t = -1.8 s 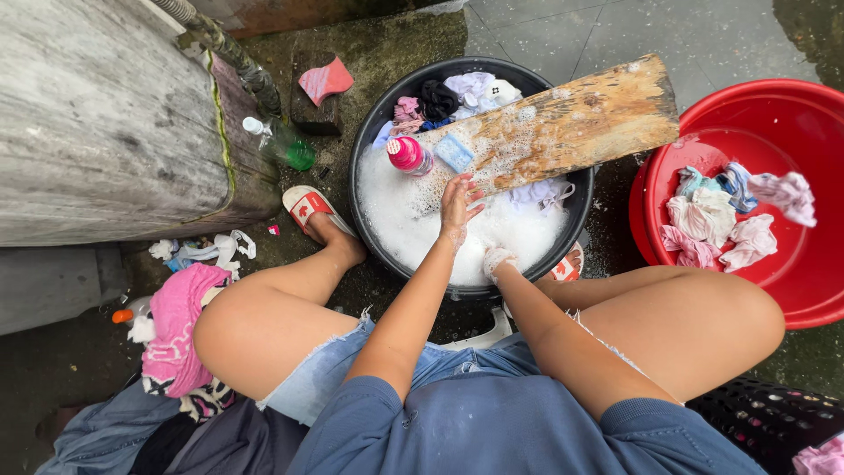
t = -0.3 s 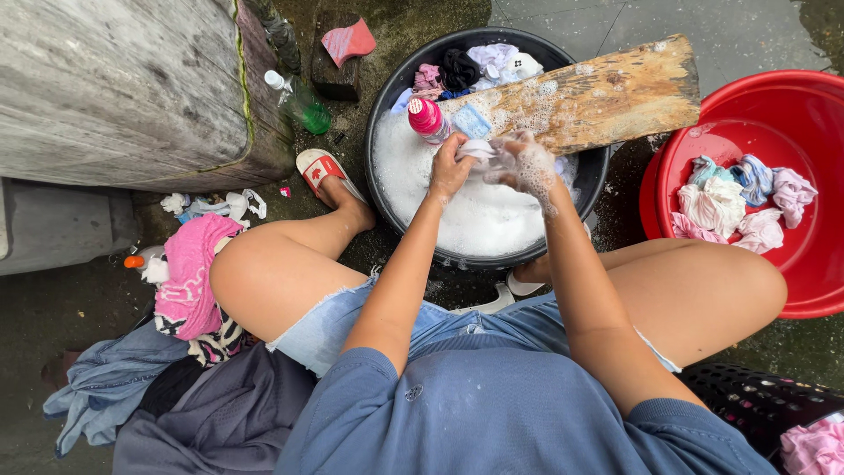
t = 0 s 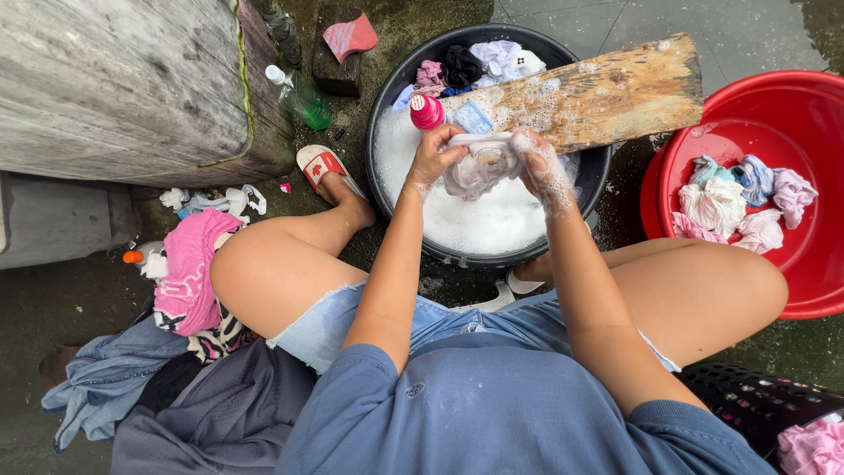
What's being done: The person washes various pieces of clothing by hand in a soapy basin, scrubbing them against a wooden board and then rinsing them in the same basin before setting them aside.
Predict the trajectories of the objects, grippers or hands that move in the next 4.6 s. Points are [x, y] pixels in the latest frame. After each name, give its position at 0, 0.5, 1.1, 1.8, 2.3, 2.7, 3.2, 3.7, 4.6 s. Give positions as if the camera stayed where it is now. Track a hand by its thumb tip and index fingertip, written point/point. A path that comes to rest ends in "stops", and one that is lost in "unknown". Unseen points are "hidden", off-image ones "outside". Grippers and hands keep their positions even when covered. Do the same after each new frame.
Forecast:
small white garment: [480, 164] [469, 177] [471, 148] [496, 165] [511, 143] [504, 143] [506, 109] [495, 132] [490, 105]
blue soap bar: [472, 119] [472, 119] [472, 119] [472, 119] [485, 102] [524, 132] hidden hidden hidden
left hand: [473, 148]/[472, 144] [504, 149]/[494, 167] [445, 124]/[470, 123] [490, 137]/[479, 124] [496, 130]/[493, 97] [539, 130]/[528, 116] [499, 73]/[491, 81] [513, 89]/[516, 98] [489, 97]/[491, 87]
right hand: [496, 154]/[508, 145] [494, 143]/[484, 149] [487, 146]/[475, 135] [510, 146]/[497, 147] [528, 134]/[507, 132] [527, 114]/[510, 114] [522, 105]/[500, 104] [529, 96]/[508, 106] [521, 77]/[510, 76]

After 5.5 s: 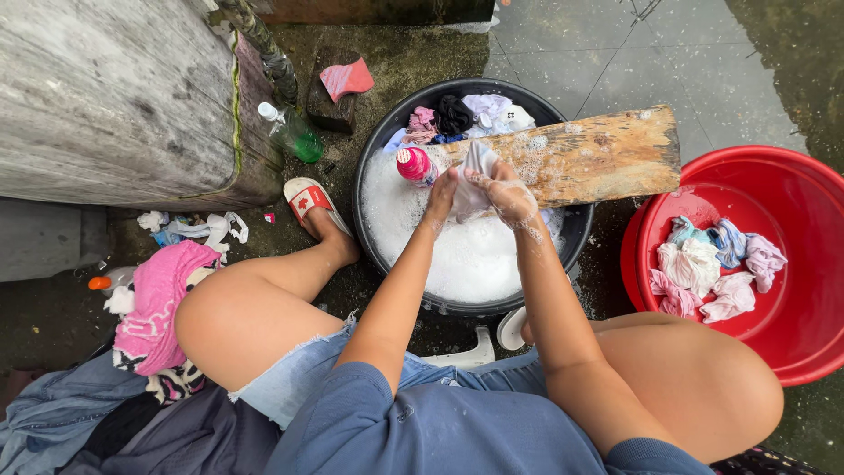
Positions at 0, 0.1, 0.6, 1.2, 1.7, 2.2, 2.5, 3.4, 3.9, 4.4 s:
small white garment: [475, 178] [482, 180] [460, 207] [510, 164] [491, 209] [476, 207] [484, 184] [507, 160] [476, 205] [472, 195]
left hand: [459, 171]/[468, 160] [470, 187]/[473, 173] [469, 164]/[473, 177] [450, 194]/[456, 173] [490, 190]/[486, 192] [475, 174]/[477, 169] [472, 166]/[485, 168] [470, 204]/[483, 183] [490, 171]/[491, 182] [453, 169]/[448, 169]
right hand: [469, 169]/[466, 164] [493, 161]/[485, 156] [487, 183]/[474, 189] [547, 143]/[508, 139] [495, 181]/[486, 193] [483, 184]/[478, 181] [483, 185]/[480, 186] [543, 157]/[494, 134] [501, 185]/[487, 182] [499, 163]/[487, 171]

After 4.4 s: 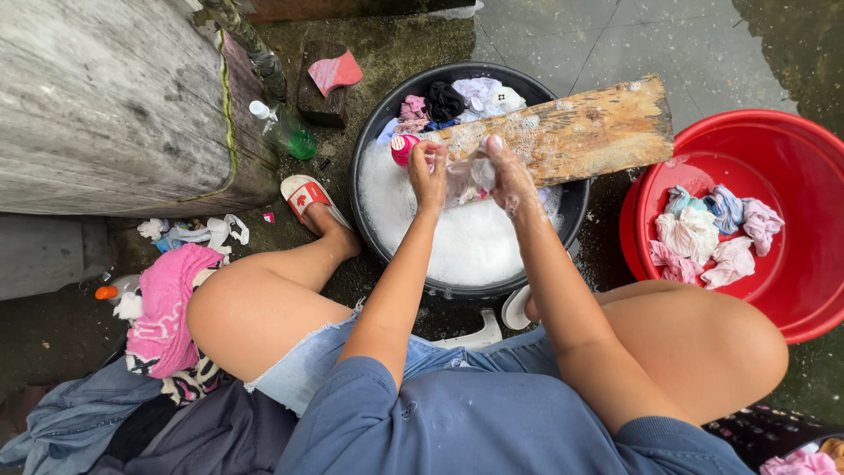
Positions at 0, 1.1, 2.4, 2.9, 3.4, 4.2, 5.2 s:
small white garment: [468, 178] [462, 181] [474, 191] [448, 214] [468, 186] [500, 209] [480, 195]
left hand: [448, 154]/[443, 154] [488, 161]/[491, 166] [470, 187]/[468, 178] [485, 185]/[483, 199] [473, 155]/[470, 159] [484, 162]/[484, 167] [490, 162]/[482, 172]
right hand: [493, 144]/[481, 153] [485, 165]/[475, 171] [500, 160]/[494, 167] [471, 183]/[467, 191] [456, 178]/[464, 167] [496, 169]/[481, 175] [497, 175]/[488, 176]

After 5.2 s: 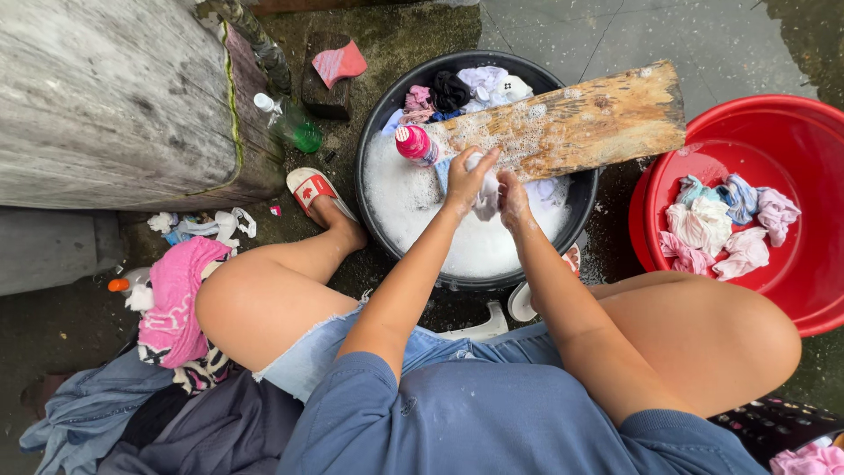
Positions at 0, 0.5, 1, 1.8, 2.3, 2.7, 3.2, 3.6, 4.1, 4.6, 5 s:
small white garment: [485, 189] [482, 201] [476, 177] [477, 184] [492, 178] [489, 168] [494, 162] [500, 179] [494, 159] [510, 130] [493, 181]
blue soap bar: [443, 173] [443, 173] [443, 173] [443, 173] [443, 173] [451, 145] [512, 157] [506, 149] [440, 158] stops
left hand: [495, 155]/[487, 165] [480, 191]/[492, 189] [492, 192]/[488, 194] [465, 171]/[460, 164] [462, 166]/[463, 171] [468, 179]/[456, 155] [503, 178]/[506, 159] [499, 149]/[489, 133] [485, 165]/[484, 156] [493, 159]/[482, 146] [481, 161]/[475, 166]
right hand: [502, 168]/[493, 169] [471, 185]/[472, 168] [482, 148]/[476, 152] [514, 138]/[487, 126] [531, 136]/[517, 161] [522, 150]/[491, 154] [503, 156]/[486, 156] [499, 158]/[482, 152] [516, 132]/[506, 150] [505, 137]/[508, 126] [522, 150]/[535, 170]

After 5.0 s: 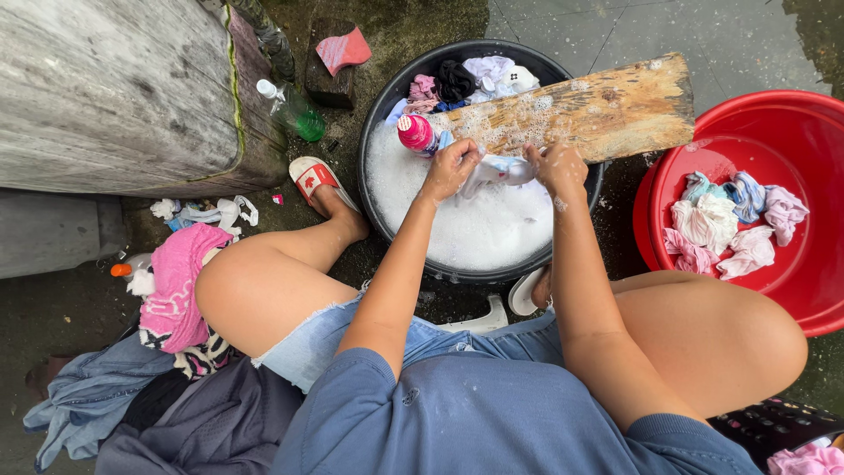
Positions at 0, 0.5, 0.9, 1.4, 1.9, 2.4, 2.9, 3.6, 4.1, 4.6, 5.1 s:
small white garment: [496, 173] [474, 191] [485, 178] [482, 185] [463, 191] [452, 192] [493, 187] [472, 192] [485, 179] [489, 187] [508, 174]
left hand: [483, 153]/[477, 158] [500, 148]/[499, 169] [484, 133]/[477, 150] [526, 161]/[512, 182] [473, 138]/[476, 153] [491, 157]/[487, 168] [489, 137]/[483, 152] [497, 141]/[493, 161] [482, 133]/[482, 159] [485, 127]/[483, 142] [480, 162]/[480, 145]
right hand: [526, 142]/[538, 162] [504, 141]/[489, 153] [501, 141]/[483, 148] [512, 133]/[508, 158] [482, 154]/[480, 165] [482, 153]/[477, 157] [486, 148]/[478, 157] [492, 141]/[483, 147] [491, 153]/[484, 157] [482, 168]/[488, 163] [556, 144]/[541, 136]

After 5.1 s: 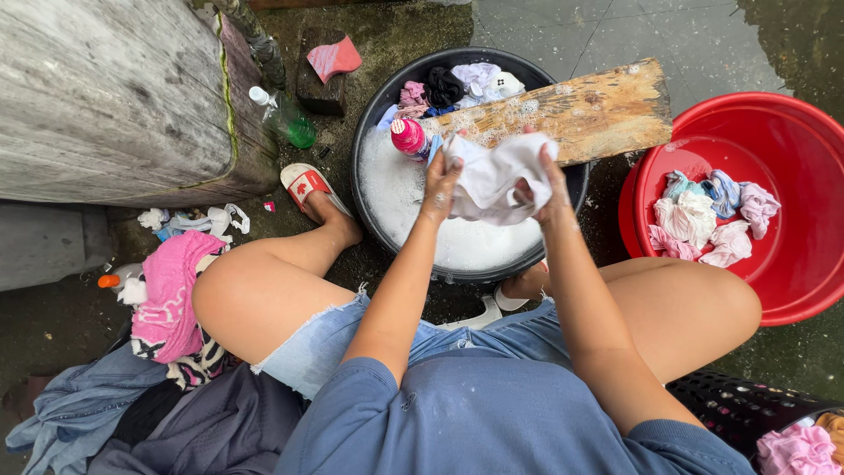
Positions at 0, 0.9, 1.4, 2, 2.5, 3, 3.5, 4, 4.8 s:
small white garment: [498, 178] [484, 178] [458, 207] [459, 192] [477, 230] [465, 183] [481, 208] [489, 185] [469, 182]
left hand: [471, 167]/[471, 151] [474, 171]/[478, 171] [506, 177]/[502, 183] [451, 140]/[453, 143] [493, 189]/[492, 179] [483, 171]/[477, 165] [474, 163]/[466, 159] [470, 191]/[466, 176] [449, 160]/[450, 127]
right hand: [543, 149]/[528, 142] [488, 165]/[488, 158] [487, 161]/[476, 165] [468, 155]/[459, 170] [453, 146]/[461, 165] [518, 148]/[500, 158] [482, 181]/[484, 170] [524, 141]/[516, 146] [481, 154]/[479, 136]

